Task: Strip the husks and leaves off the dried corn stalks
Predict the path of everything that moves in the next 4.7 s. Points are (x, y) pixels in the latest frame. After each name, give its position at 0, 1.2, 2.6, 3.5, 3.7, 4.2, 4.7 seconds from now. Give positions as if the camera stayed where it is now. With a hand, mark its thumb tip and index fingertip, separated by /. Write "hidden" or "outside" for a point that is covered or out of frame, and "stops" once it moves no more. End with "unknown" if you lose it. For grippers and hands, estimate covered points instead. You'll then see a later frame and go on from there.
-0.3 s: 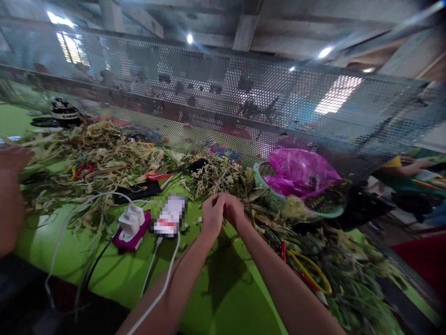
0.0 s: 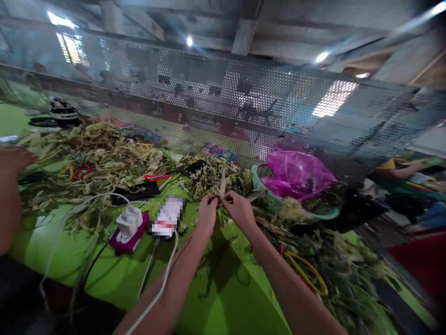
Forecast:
dried corn stalk with husk leaves: (222, 194) (228, 203) (228, 203) (238, 202) (243, 202) (237, 201) (238, 201)
left hand: (216, 199)/(218, 198) (227, 205)/(225, 206) (227, 205)/(227, 207) (216, 200)/(216, 196) (221, 201)/(219, 193) (232, 208)/(233, 208) (231, 210)/(232, 202)
right hand: (225, 201)/(224, 202) (234, 210)/(233, 213) (230, 213)/(229, 213) (246, 203)/(245, 204) (247, 201)/(245, 201) (238, 206)/(237, 205) (238, 206)/(239, 209)

